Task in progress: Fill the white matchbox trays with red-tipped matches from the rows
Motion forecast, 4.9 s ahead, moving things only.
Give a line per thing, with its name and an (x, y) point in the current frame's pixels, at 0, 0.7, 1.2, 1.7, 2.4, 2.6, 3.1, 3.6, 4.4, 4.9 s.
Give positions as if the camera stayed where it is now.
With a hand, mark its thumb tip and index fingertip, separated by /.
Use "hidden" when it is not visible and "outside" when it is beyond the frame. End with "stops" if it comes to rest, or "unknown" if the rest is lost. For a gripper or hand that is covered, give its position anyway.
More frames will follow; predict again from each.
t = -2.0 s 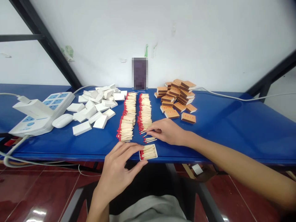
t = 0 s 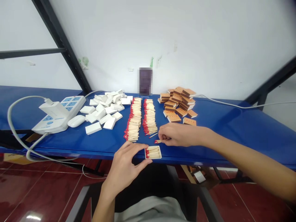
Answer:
orange matchbox sleeve: (190, 122) (190, 122) (190, 122) (190, 122) (185, 119) (186, 123) (173, 150) (167, 144) (158, 155) (211, 104)
bunch of red-tipped matches: (159, 141) (152, 149) (152, 148) hidden hidden hidden hidden hidden hidden hidden
left hand: (149, 158)/(148, 147) (150, 157)/(149, 146) (151, 158)/(151, 148) (149, 157)/(151, 144) (146, 154)/(154, 145) (144, 153)/(154, 146) (149, 153)/(149, 139) (150, 154)/(149, 141) (156, 169)/(151, 144) (145, 178)/(150, 182)
right hand: (165, 141)/(165, 144) (156, 151)/(157, 153) (157, 147)/(156, 150) (168, 135)/(167, 134) (188, 127)/(188, 119) (186, 128)/(185, 122) (176, 155)/(172, 148) (167, 152)/(163, 143) (162, 161)/(159, 157) (212, 107)/(210, 107)

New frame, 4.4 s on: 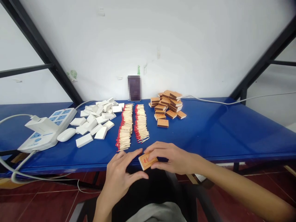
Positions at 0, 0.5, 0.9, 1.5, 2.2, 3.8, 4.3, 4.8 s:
orange matchbox sleeve: (148, 161) (199, 104) (198, 103) stops
left hand: (148, 175)/(142, 150) (138, 186)/(144, 190) (141, 175)/(142, 185) (97, 140)/(96, 139) (105, 132)/(101, 128) unknown
right hand: (153, 166)/(150, 162) (200, 107)/(198, 107) unknown

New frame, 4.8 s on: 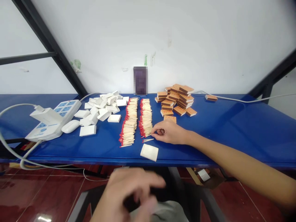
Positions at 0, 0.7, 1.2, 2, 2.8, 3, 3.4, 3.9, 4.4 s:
white matchbox tray: (149, 152) (152, 151) (151, 154) (153, 159) stops

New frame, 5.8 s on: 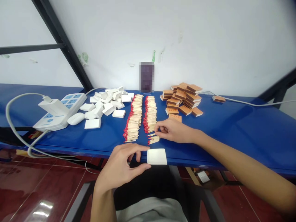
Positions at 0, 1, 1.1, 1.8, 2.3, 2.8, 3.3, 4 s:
white matchbox tray: (157, 157) (156, 152) (156, 152) (156, 152) (156, 150) (157, 149) (153, 146) (151, 147)
bunch of red-tipped matches: (154, 139) (155, 141) (157, 142) (162, 138) (157, 148) (156, 152) (153, 148) (151, 150)
left hand: (149, 164)/(150, 152) (148, 160)/(150, 147) (148, 159)/(150, 147) (148, 159)/(151, 148) (151, 158)/(150, 146) (148, 157)/(149, 146) (145, 153)/(147, 140) (146, 155)/(151, 144)
right hand: (157, 134)/(159, 137) (158, 141)/(157, 144) (160, 142)/(160, 145) (166, 141)/(167, 141) (159, 151)/(159, 151) (164, 141)/(162, 140) (164, 135)/(166, 136) (154, 151)/(157, 151)

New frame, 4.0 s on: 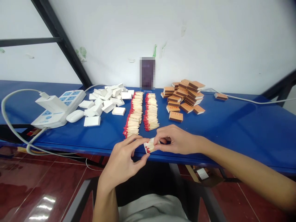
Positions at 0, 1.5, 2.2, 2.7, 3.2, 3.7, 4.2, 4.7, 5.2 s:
white matchbox tray: (151, 146) (156, 151) (156, 153) stops
bunch of red-tipped matches: (151, 148) (156, 155) stops
left hand: (146, 153)/(152, 142) (148, 157)/(152, 147) (148, 160)/(152, 149) stops
right hand: (155, 149)/(157, 149) (157, 129)/(157, 130) (159, 132)/(156, 134) (157, 131)/(154, 133) (158, 132)/(155, 135) (160, 133)/(157, 134) (160, 137)/(156, 136) (159, 137)/(157, 139) (158, 134)/(157, 136)

